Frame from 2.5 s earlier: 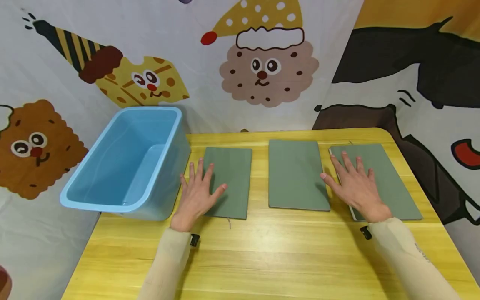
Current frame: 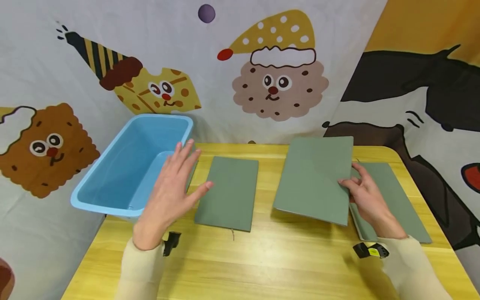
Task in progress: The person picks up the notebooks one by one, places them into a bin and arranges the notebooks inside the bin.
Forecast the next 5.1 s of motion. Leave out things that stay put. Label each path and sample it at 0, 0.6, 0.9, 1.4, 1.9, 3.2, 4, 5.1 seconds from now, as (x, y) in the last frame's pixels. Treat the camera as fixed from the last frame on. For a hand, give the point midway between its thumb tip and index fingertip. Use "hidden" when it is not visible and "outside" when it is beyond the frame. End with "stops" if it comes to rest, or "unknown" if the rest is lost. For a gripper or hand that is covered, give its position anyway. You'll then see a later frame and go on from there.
green notebook: (316, 179) (304, 178) (296, 177) (273, 172) (226, 165) (158, 164) (167, 183) (167, 183)
left hand: (207, 166) (81, 162) (82, 174) (94, 176) (108, 177) (108, 166) (112, 167) unknown
right hand: (348, 169) (337, 168) (329, 166) (307, 160) (263, 153) (174, 145) (179, 152) (317, 174)

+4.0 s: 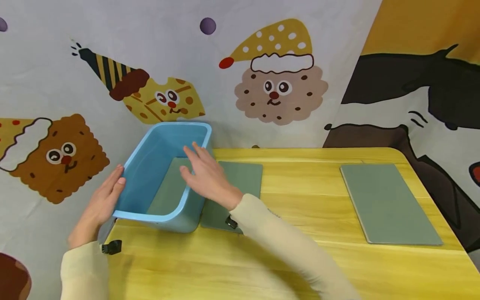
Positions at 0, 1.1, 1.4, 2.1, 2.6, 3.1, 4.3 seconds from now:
right hand: (184, 157) (320, 175) (354, 178) (408, 196) (411, 195) (407, 195) (420, 185)

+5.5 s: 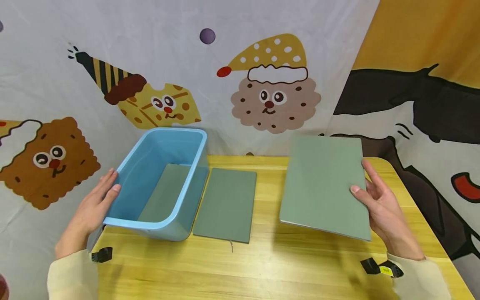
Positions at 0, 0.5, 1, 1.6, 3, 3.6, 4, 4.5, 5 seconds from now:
green notebook: (325, 185) (296, 176) (266, 170) (227, 165) (167, 174) (156, 175) (153, 178) (165, 192) (165, 192)
right hand: (362, 174) (333, 165) (303, 156) (263, 150) (191, 157) (178, 157) (169, 164) (187, 165) (229, 190)

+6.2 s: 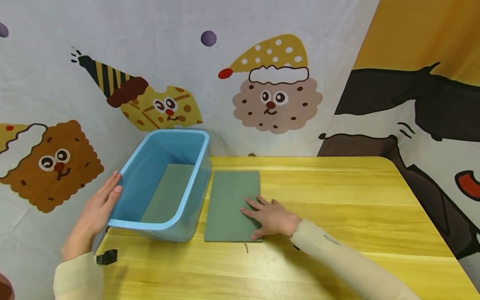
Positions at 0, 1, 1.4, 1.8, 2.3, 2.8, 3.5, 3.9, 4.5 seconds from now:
green notebook with ribbon bookmark: (234, 206) (240, 208) (240, 207) (245, 204) (253, 199) (257, 190) (242, 176) (217, 166) (183, 164)
right hand: (248, 225) (253, 197) (253, 193) (260, 186) (272, 179) (282, 173) (275, 157) (256, 147) (221, 145)

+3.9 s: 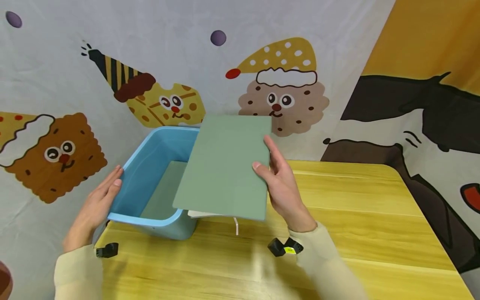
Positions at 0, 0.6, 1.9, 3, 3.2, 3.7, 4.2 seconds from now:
green notebook with ribbon bookmark: (227, 165) (195, 161) (175, 170) (188, 190) stops
right hand: (261, 149) (227, 145) (200, 152) (183, 167) (196, 170) (205, 186) unknown

